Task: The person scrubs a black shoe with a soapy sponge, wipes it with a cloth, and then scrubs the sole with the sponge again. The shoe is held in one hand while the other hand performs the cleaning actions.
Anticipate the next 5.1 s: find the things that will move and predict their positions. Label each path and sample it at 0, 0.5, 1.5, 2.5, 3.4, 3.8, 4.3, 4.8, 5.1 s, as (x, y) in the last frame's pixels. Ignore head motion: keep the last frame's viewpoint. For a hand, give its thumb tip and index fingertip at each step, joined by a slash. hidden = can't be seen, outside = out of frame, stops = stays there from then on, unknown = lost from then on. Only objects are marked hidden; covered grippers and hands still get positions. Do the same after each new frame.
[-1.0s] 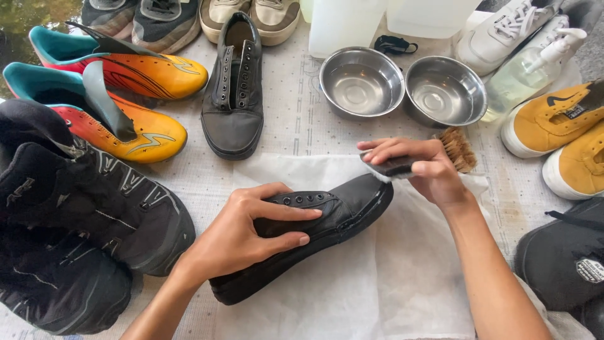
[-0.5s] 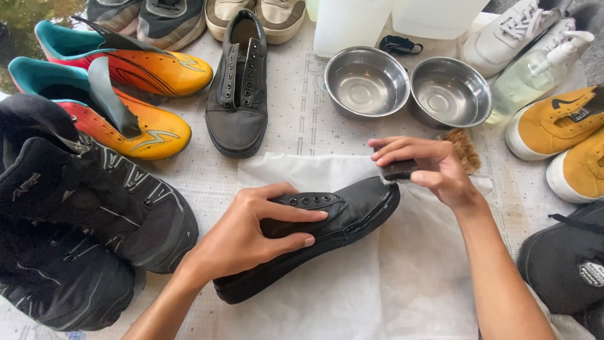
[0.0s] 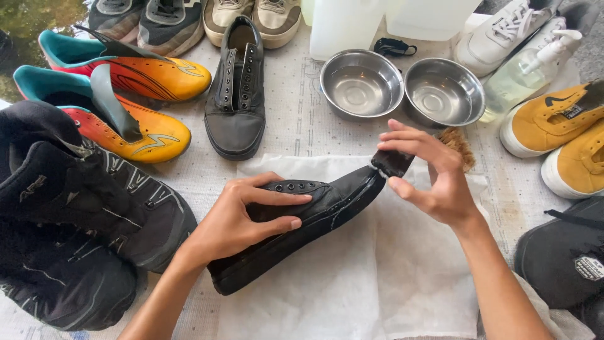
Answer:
black laceless sneaker: (296, 228) (296, 225) (294, 226) (293, 223) (291, 223) (286, 219) (292, 221) (294, 223) (297, 227)
black scrub brush with white bristles: (393, 161) (377, 193) (367, 199) (365, 203) (381, 188) (363, 194) (405, 154) (395, 164) (389, 157)
left hand: (300, 221)/(310, 197) (299, 221)/(309, 195) (299, 221)/(309, 195) (299, 220)/(309, 194) (298, 219)/(307, 194) (289, 212)/(298, 187) (294, 217)/(303, 191) (294, 220)/(300, 191) (296, 223)/(303, 195)
right hand: (388, 183)/(380, 151) (365, 218)/(370, 189) (347, 228)/(352, 193) (347, 240)/(355, 196) (363, 215)/(373, 172) (343, 227)/(353, 185) (378, 186)/(389, 145) (404, 182)/(384, 141) (407, 161)/(375, 138)

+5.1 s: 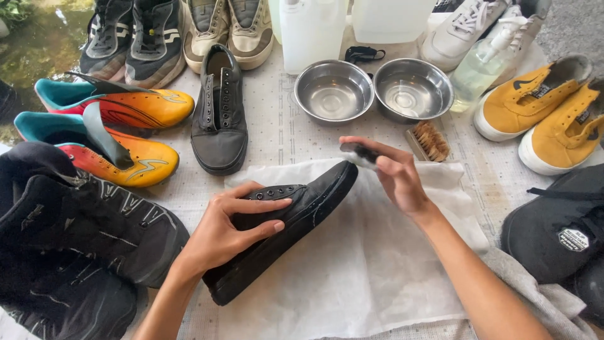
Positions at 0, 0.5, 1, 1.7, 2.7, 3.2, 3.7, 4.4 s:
black scrub brush with white bristles: (361, 155) (359, 155) (362, 157) (366, 163) (361, 160) (366, 169) (361, 156) (343, 194)
right hand: (375, 157)/(347, 139) (368, 159)/(342, 149) (374, 163)/(346, 148) (366, 179)/(358, 145) (366, 179)/(358, 144) (371, 187)/(354, 149) (344, 192)/(343, 151) (320, 224)/(325, 183)

